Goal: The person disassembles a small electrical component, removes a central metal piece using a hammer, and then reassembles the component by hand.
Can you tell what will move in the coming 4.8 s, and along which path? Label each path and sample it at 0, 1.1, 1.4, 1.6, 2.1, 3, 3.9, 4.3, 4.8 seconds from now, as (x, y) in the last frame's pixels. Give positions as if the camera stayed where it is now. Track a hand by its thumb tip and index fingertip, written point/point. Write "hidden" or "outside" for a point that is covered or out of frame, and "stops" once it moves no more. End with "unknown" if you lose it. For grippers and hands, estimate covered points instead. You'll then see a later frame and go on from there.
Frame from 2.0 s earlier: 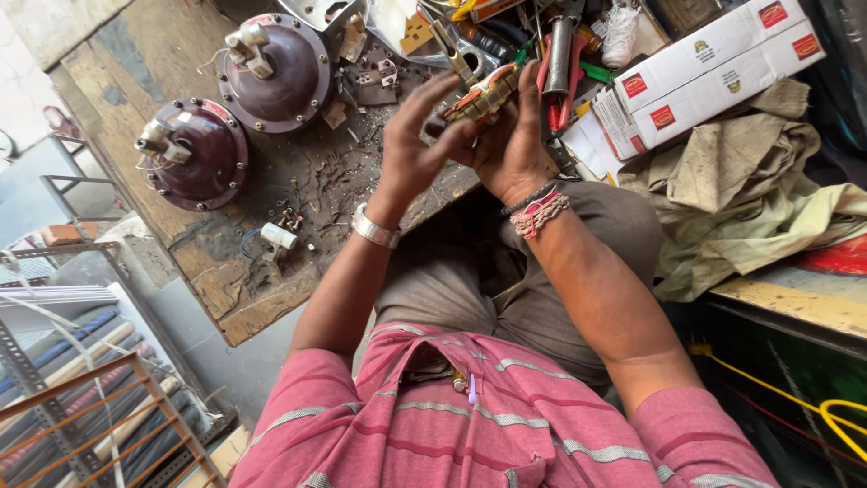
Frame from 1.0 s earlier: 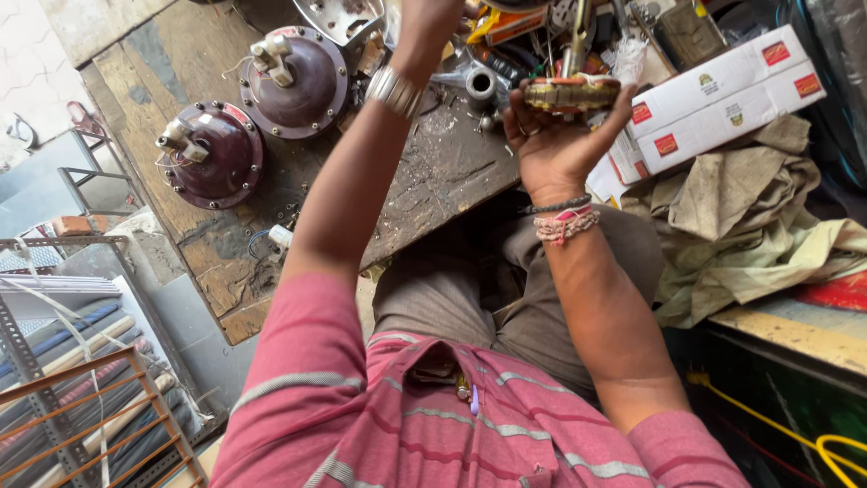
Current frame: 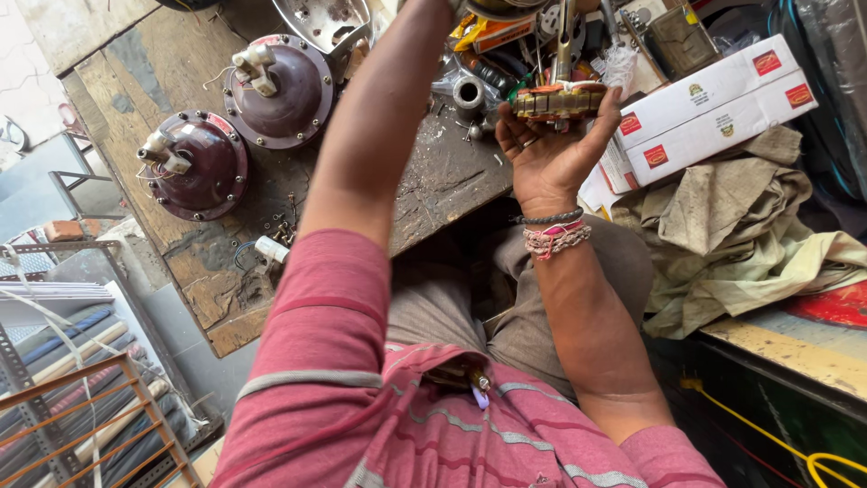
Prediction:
copper-wound stator with shaft: (559, 102) (465, 135) (471, 128) (479, 123) (458, 127) (424, 155) hidden hidden hidden
cream round motor cover: hidden (401, 65) (426, 82) (418, 90) (438, 104) (420, 146) (410, 139) (430, 156) (427, 159)
left hand: (452, 1)/outside (394, 109)/(376, 106) (407, 125)/(389, 112) (402, 135)/(384, 112) (417, 159)/(408, 132) (389, 160)/(375, 127) (384, 164)/(385, 131) (411, 179)/(401, 140) (423, 175)/(400, 144)
right hand: (620, 100)/(546, 86) (430, 174)/(474, 93) (432, 163)/(492, 82) (442, 159)/(505, 80) (437, 151)/(494, 96) (442, 164)/(455, 112) (456, 180)/(467, 110) (463, 182)/(473, 137) (468, 180)/(466, 136)

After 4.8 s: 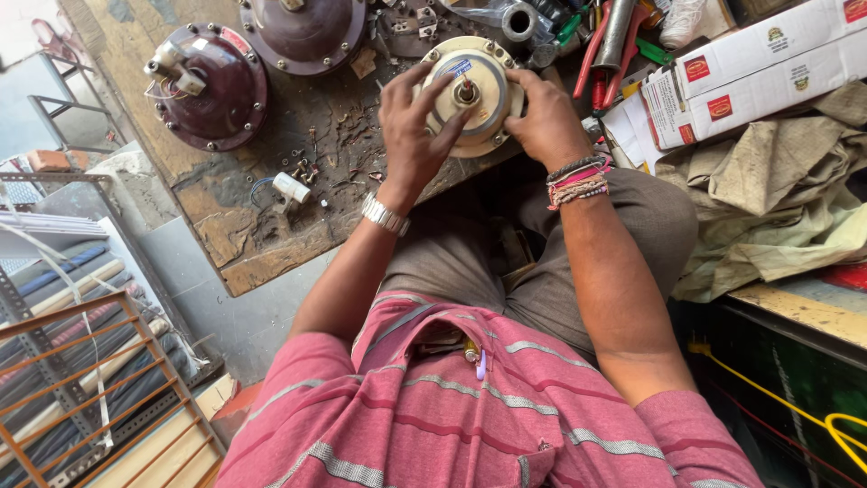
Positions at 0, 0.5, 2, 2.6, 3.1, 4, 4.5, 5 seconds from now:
cream round motor cover: (467, 96) (474, 98) (473, 100) (470, 120) (477, 105) stops
left hand: (462, 114)/(443, 76) (473, 91)/(462, 78) (467, 105)/(462, 89) (475, 119)/(471, 97) (478, 93)/(468, 74) (462, 2)/outside (431, 114)/(418, 103) (448, 125)/(422, 89)
right hand: (508, 124)/(511, 74) (471, 257)/(482, 260) (548, 59)/(563, 69) (528, 74)/(538, 77) (497, 107)/(526, 85) (503, 98)/(522, 88) (502, 95)/(522, 85) (517, 39)/(497, 26)

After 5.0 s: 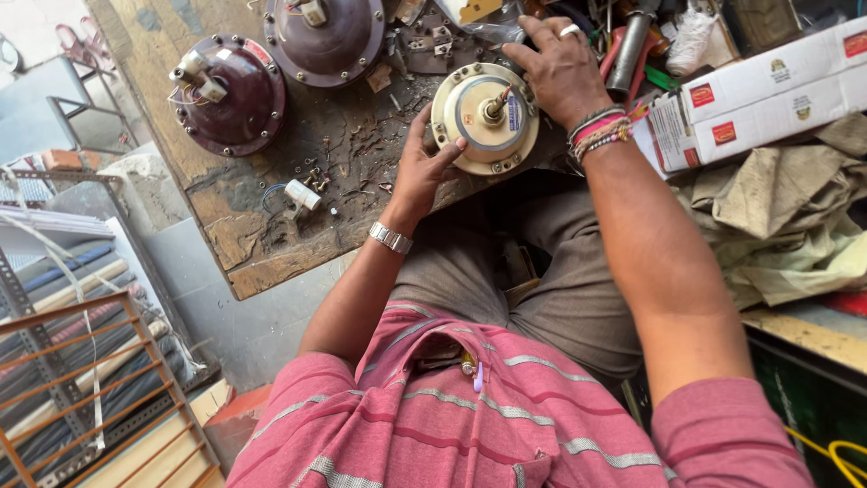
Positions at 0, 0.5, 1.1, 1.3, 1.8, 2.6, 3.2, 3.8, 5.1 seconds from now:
hollow steel cylinder: (540, 34) (551, 18) (560, 44) (570, 40) (537, 57) (514, 32) (516, 59) (492, 58) (469, 93)
wooden-handled ball-peen hammer: (579, 96) (579, 96) (579, 96) (579, 96) (579, 96) (579, 96) hidden hidden (559, 97)
left hand: (459, 140)/(436, 105) (441, 118)/(432, 88) (465, 111)/(439, 69) (498, 82)/(488, 56) (493, 46)/(493, 66) (478, 57)/(471, 55) (455, 60)/(460, 50) (452, 77)/(456, 55) (496, 118)/(469, 57)
right hand: (529, 61)/(510, 48) (550, 22)/(568, 16) (553, 42)/(576, 14) (561, 34)/(586, 15) (523, 57)/(545, 31) (524, 37)/(543, 7) (488, 84)/(518, 24) (472, 90)/(489, 28) (566, 128)/(583, 102)

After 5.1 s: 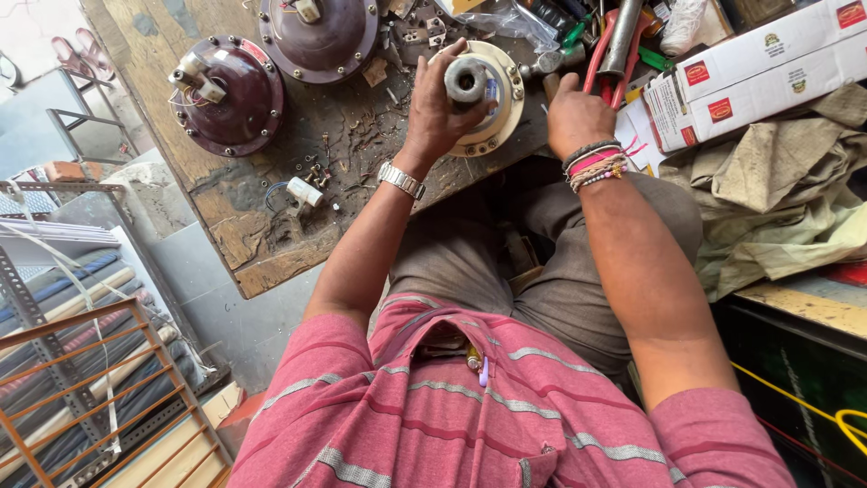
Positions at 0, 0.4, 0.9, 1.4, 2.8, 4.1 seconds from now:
hollow steel cylinder: (465, 83) (488, 91) (481, 81) (479, 80) (477, 86) (481, 89)
wooden-handled ball-peen hammer: (554, 81) (560, 67) (571, 70) (523, 115) (589, 38) (500, 76)
left hand: (493, 106)/(464, 46) (503, 120)/(496, 65) (497, 112)/(492, 59) (490, 115)/(488, 57) (480, 121)/(478, 61) (489, 121)/(491, 65)
right hand: (563, 114)/(578, 87) (566, 89)/(588, 46) (562, 132)/(591, 74) (529, 166)/(549, 101) (557, 120)/(609, 47) (514, 135)/(524, 68)

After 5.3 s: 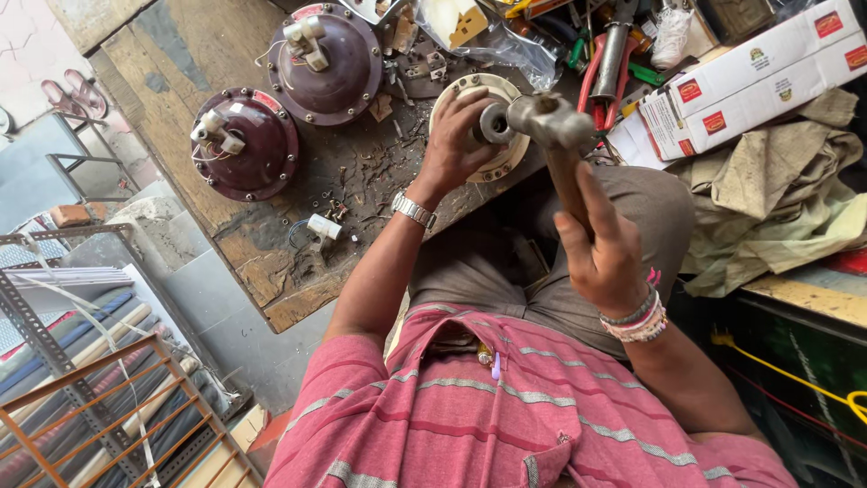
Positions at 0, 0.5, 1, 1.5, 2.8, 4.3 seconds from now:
wooden-handled ball-peen hammer: (561, 156) (532, 142) (516, 154) (534, 153) (633, 140) (635, 212)
right hand: (562, 221)/(590, 170) (550, 198)/(558, 140) (540, 222)/(547, 168) (545, 208)/(557, 156) (561, 200)/(596, 139) (583, 243)/(611, 195)

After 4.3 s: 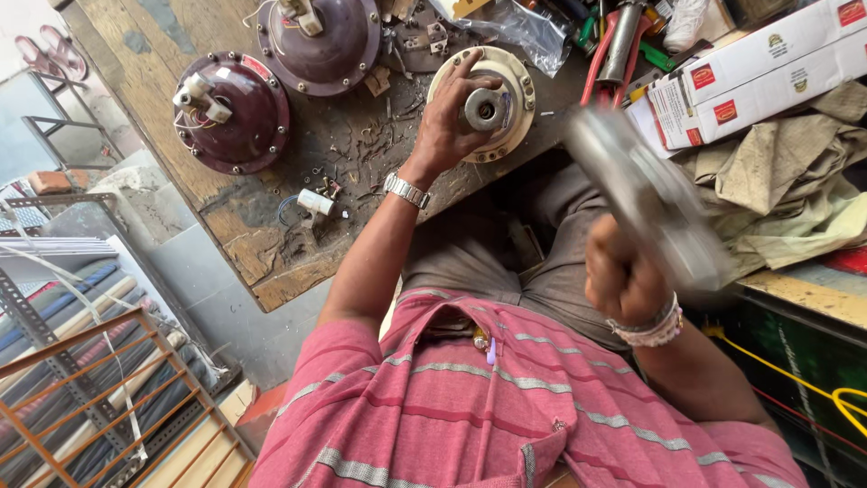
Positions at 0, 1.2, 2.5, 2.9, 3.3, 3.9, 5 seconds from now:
hollow steel cylinder: (484, 110) (486, 111) (486, 99) (485, 100) (486, 94) (491, 101) (419, 74)
wooden-handled ball-peen hammer: (642, 203) (467, 160) (579, 111) (575, 115) (552, 133) (598, 81) (589, 91)
left hand: (498, 130)/(494, 88) (500, 132)/(495, 88) (499, 124)/(495, 77) (498, 124)/(493, 80) (506, 119)/(503, 71) (501, 124)/(503, 79) (447, 91)/(398, 50)
right hand: (585, 233)/(620, 184) (498, 207)/(485, 165) (573, 167)/(603, 112) (575, 191)/(583, 154) (567, 198)/(581, 149) (605, 132)/(616, 85) (577, 94)/(578, 87)

